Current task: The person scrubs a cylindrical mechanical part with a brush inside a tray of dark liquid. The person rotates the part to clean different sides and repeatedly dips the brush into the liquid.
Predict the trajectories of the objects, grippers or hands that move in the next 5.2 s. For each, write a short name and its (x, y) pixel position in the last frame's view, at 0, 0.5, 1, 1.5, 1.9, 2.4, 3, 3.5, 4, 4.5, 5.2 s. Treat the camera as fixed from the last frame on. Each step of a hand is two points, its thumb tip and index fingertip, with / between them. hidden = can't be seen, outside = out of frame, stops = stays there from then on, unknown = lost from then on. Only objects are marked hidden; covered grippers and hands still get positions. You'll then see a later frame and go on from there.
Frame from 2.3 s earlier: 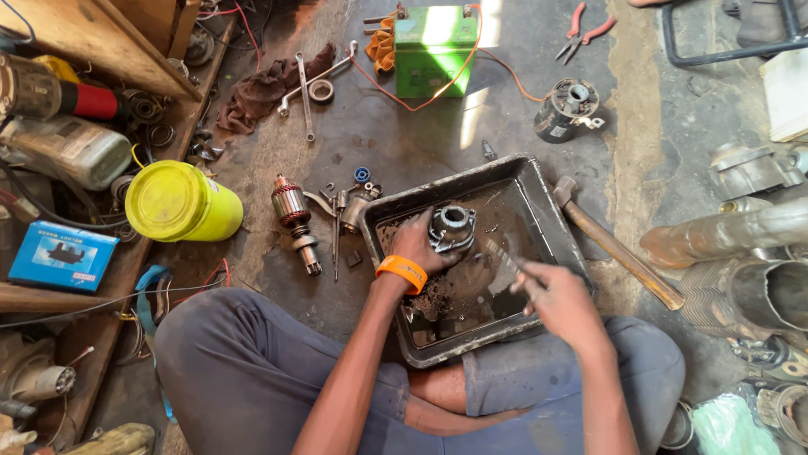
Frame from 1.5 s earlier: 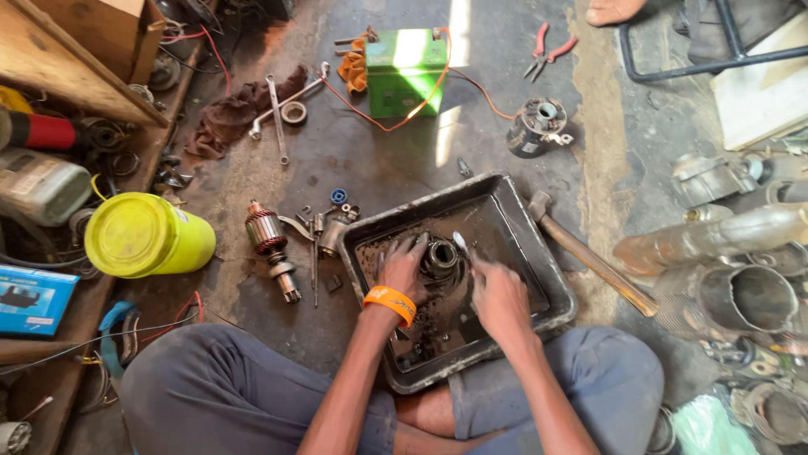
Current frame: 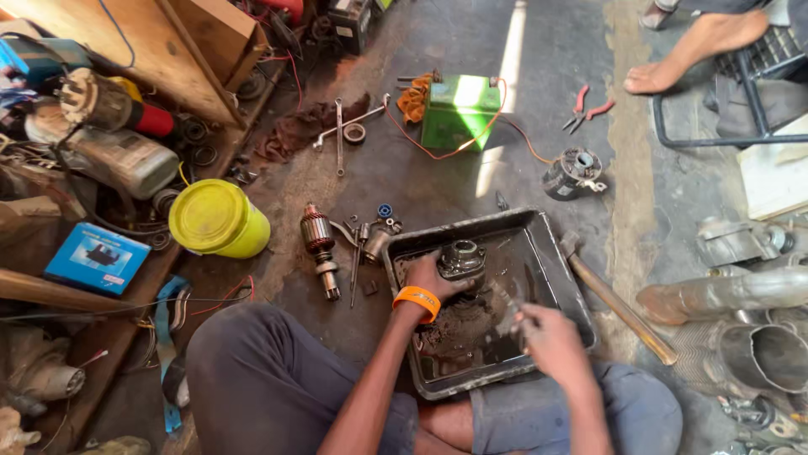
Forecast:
cylindrical metal motor housing: (461, 262) (465, 273) (466, 278) (469, 277) (476, 281) (480, 282) (501, 278) (490, 285) (484, 271) (485, 278) (468, 273)
small cleaning brush: (509, 301) (491, 274) (491, 293) (484, 276) (493, 276) (497, 284) (499, 280) (493, 303) (489, 285) (500, 293) (493, 314)
left hand: (469, 283)/(445, 249) (461, 298)/(456, 250) (450, 288)/(459, 251) (450, 294)/(459, 251) (457, 301)/(462, 257) (462, 292)/(467, 259) (488, 279)/(486, 261) (488, 299)/(471, 268) (481, 292)/(469, 260) (477, 304)/(466, 262) (466, 299)/(443, 270)
right hand: (513, 313)/(508, 299) (496, 295)/(489, 277) (501, 303)/(497, 290) (490, 306)/(490, 297) (507, 297)/(505, 287) (511, 315)/(506, 299) (512, 320)/(506, 289) (501, 318)/(494, 290) (500, 316)/(498, 298) (505, 306)/(502, 290) (504, 323)/(502, 318)

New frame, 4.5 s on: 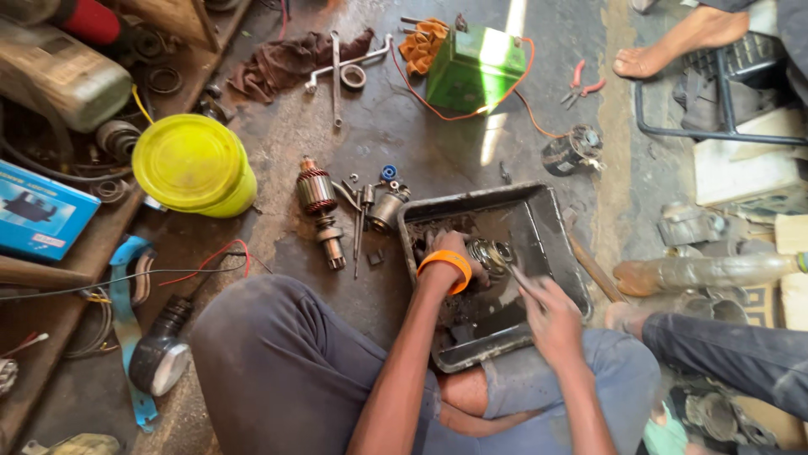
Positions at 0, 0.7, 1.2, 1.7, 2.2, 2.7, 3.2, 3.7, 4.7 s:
cylindrical metal motor housing: (491, 258) (476, 252) (467, 246) (478, 264) (475, 261) (472, 259) (468, 253) (458, 239) (457, 238)
small cleaning brush: (518, 274) (493, 293) (504, 254) (516, 281) (504, 267) (498, 252) (496, 286) (506, 294) (488, 238)
left hand: (485, 283)/(468, 240) (474, 278)/(447, 246) (474, 261)/(449, 241) (459, 281)/(468, 232) (457, 284)/(469, 236) (460, 287)/(462, 238) (467, 273)/(453, 220) (449, 256)/(435, 214) (441, 247)/(437, 220)
right hand: (523, 288)/(520, 272) (505, 303)/(500, 298) (519, 272)/(513, 261) (517, 283)/(516, 269) (511, 289)/(507, 276) (504, 275)/(505, 264) (495, 292)/(500, 283) (509, 302)/(505, 297) (491, 260)/(485, 252)

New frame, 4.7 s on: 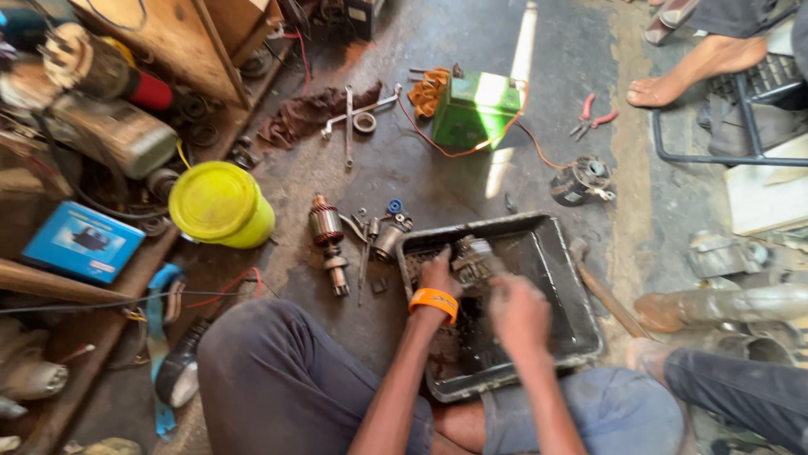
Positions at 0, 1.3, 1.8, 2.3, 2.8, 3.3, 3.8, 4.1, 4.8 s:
cylindrical metal motor housing: (471, 263) (472, 253) (474, 262) (470, 263) (474, 254) (491, 265) (494, 270) (493, 267) (494, 262)
small cleaning brush: (492, 263) (503, 259) (512, 269) (495, 307) (514, 310) (503, 277) (506, 293) (498, 285) (498, 282)
left hand: (454, 272)/(450, 246) (458, 274)/(449, 243) (449, 276)/(454, 237) (441, 259)/(434, 237) (466, 250)/(431, 222) (493, 280)/(473, 244) (479, 291)/(481, 260) (472, 287)/(475, 257) (467, 282)/(472, 250)
right hand: (496, 285)/(490, 277) (508, 275)/(510, 264) (516, 279)/(516, 267) (505, 322)/(505, 315) (517, 323)/(514, 312) (518, 306)/(511, 278) (515, 317)/(511, 299) (502, 311)/(506, 287) (508, 313)/(506, 300)

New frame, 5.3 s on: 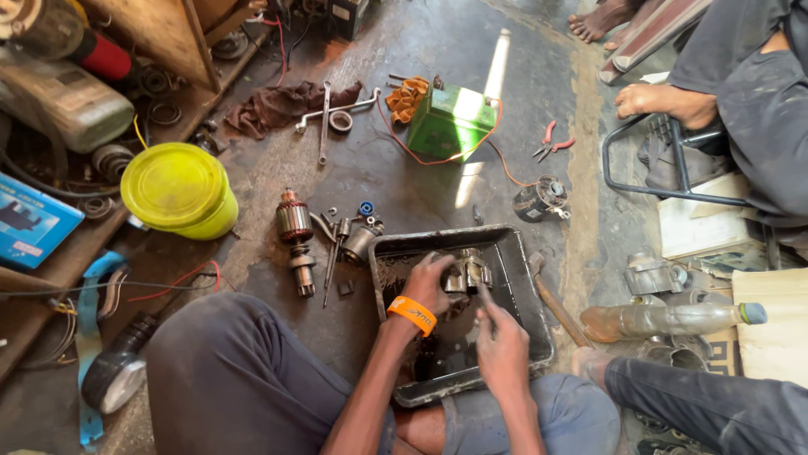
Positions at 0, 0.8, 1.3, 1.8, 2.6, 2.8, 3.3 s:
small cleaning brush: (482, 288) (497, 290) (491, 327) (468, 332) (475, 312) (489, 293) (484, 307)
left hand: (444, 293)/(455, 258) (469, 296)/(460, 256) (464, 282)/(468, 251) (476, 300)/(452, 232) (448, 307)/(448, 261) (444, 307)/(445, 267) (437, 298)/(442, 257)
right hand: (487, 310)/(491, 288) (506, 311)/(503, 294) (489, 331)/(487, 323) (473, 340)/(476, 331) (480, 322)/(473, 312) (497, 312)/(497, 296) (492, 322)/(494, 308)

